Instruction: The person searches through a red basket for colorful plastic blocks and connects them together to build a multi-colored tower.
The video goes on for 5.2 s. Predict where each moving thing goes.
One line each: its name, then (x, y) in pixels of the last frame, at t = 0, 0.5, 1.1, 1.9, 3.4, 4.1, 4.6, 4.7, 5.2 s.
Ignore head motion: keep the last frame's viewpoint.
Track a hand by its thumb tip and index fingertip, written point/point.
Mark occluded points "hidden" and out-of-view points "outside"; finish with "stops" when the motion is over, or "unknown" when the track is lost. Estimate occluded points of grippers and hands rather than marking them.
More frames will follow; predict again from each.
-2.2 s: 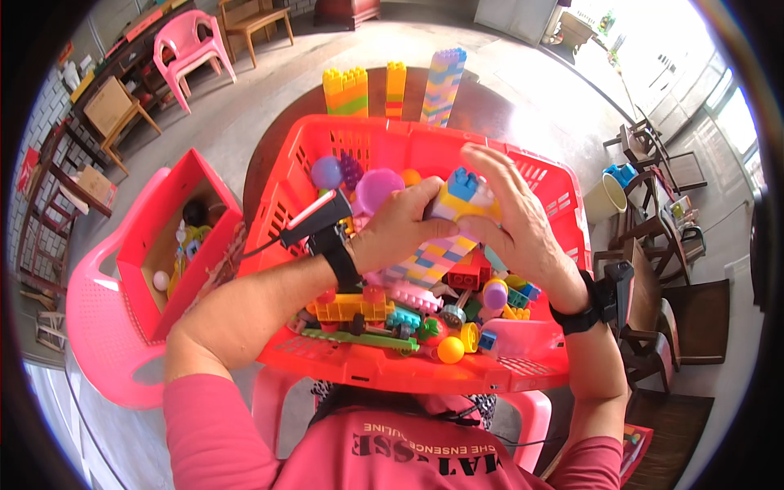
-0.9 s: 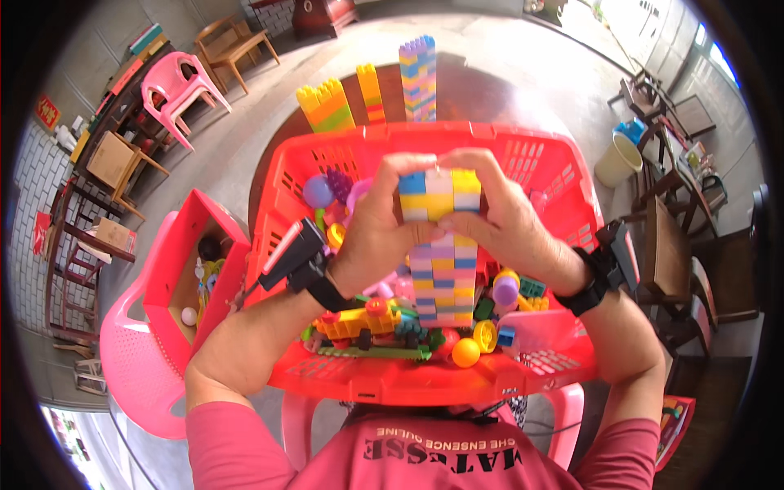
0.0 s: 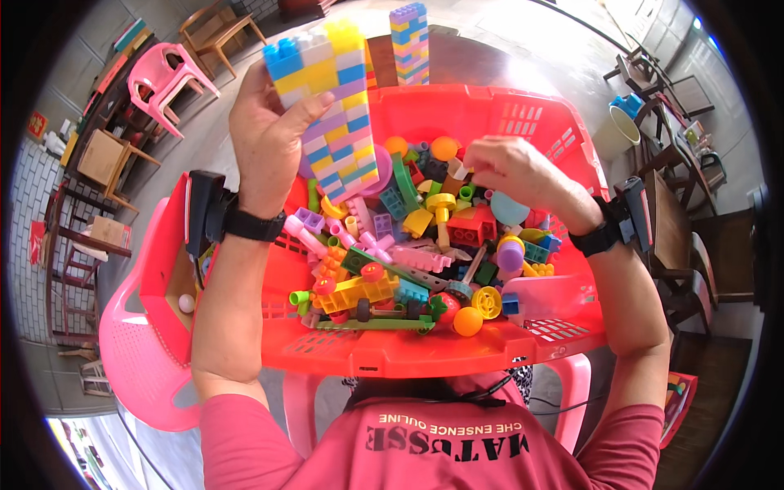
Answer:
multicolored block tower: (328, 116) (345, 114) (355, 130) (360, 146) (370, 131) (431, 177) (429, 186) (430, 186) (440, 196)
teal rectangular block: hidden hidden hidden hidden hidden (528, 106) (509, 102) (506, 103) (469, 125)
long pink studded block: (420, 258) (420, 258) (415, 257) (427, 212) (424, 197) hidden hidden hidden hidden
left hand: (331, 95)/(304, 55) (339, 98)/(319, 65) (347, 105)/(332, 74) (358, 100)/(339, 60) (363, 107)/(344, 60) (432, 173)/(413, 118) (427, 175)/(424, 114) (427, 175)/(425, 115) (440, 186)/(431, 120)
right hand: (475, 178)/(472, 165) (485, 230)/(464, 206) (446, 257)/(429, 235) (455, 209)/(446, 193) (536, 228)/(533, 224) (529, 111)/(513, 86) (523, 103)/(514, 82) (520, 111)/(516, 83) (477, 143)/(471, 109)

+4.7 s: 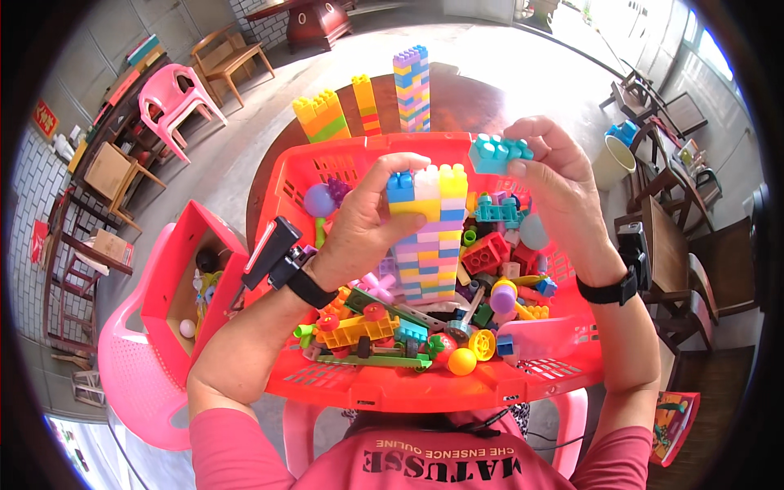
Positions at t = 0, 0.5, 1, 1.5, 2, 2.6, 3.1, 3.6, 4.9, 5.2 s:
multicolored block tower: (429, 233) (438, 242) (431, 246) (429, 251) (430, 250) (426, 242) (423, 239) (424, 238) (427, 231) (428, 232)
teal rectangular block: (500, 154) (465, 177) (462, 181) (457, 185) (450, 190) (442, 182) (432, 172) (439, 173) (440, 158) (443, 161)
teal joined block piece: (499, 209) (499, 209) (499, 209) (499, 209) (499, 209) (499, 209) (496, 209) (492, 203) (474, 212) (474, 212)
left hand: (426, 222)/(425, 165) (438, 233)/(430, 170) (420, 227)/(421, 138) (433, 231)/(438, 166) (431, 227)/(429, 176) (426, 224)/(421, 173) (420, 217)/(414, 163) (422, 222)/(422, 162) (419, 212)/(423, 146) (421, 214)/(426, 148)
right hand: (513, 162)/(509, 134) (472, 193)/(467, 161) (471, 201)/(458, 166) (461, 243)/(449, 160) (455, 233)/(445, 162) (511, 156)/(506, 122) (516, 227)/(513, 193) (511, 208)/(515, 189) (523, 187)/(523, 185) (518, 208)/(509, 193)

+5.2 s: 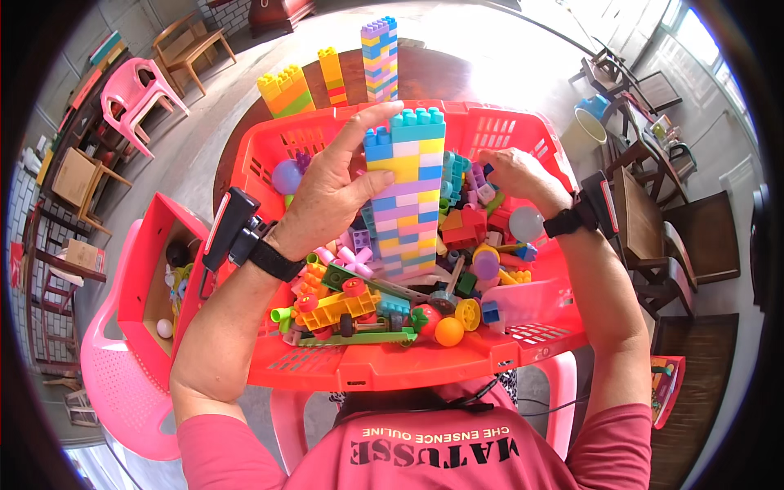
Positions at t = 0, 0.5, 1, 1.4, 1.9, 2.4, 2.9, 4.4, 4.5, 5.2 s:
multicolored block tower: (405, 198) (408, 199) (408, 201) (378, 188) (363, 180) (367, 182) (367, 181) (324, 132) (321, 130) (327, 141)
teal rectangular block: (418, 125) (420, 126) (422, 126) (383, 106) (368, 98) (377, 100) (376, 99) (298, 52) stops
left hand: (397, 181)/(400, 113) (396, 182)/(403, 116) (399, 181)/(405, 114) (364, 160)/(363, 93) (345, 150)/(349, 85) (355, 155)/(357, 90) (356, 153)/(358, 88) (298, 107)/(270, 44) (299, 108)/(270, 44) (291, 106)/(269, 44)
right hand: (492, 176)/(482, 161) (493, 181)/(492, 180) (498, 177)/(496, 171) (495, 184)/(492, 183) (487, 179)/(487, 179) (505, 171)/(499, 165) (482, 192)/(478, 180) (499, 179)/(497, 175) (499, 183)/(497, 178) (499, 186)/(495, 180)

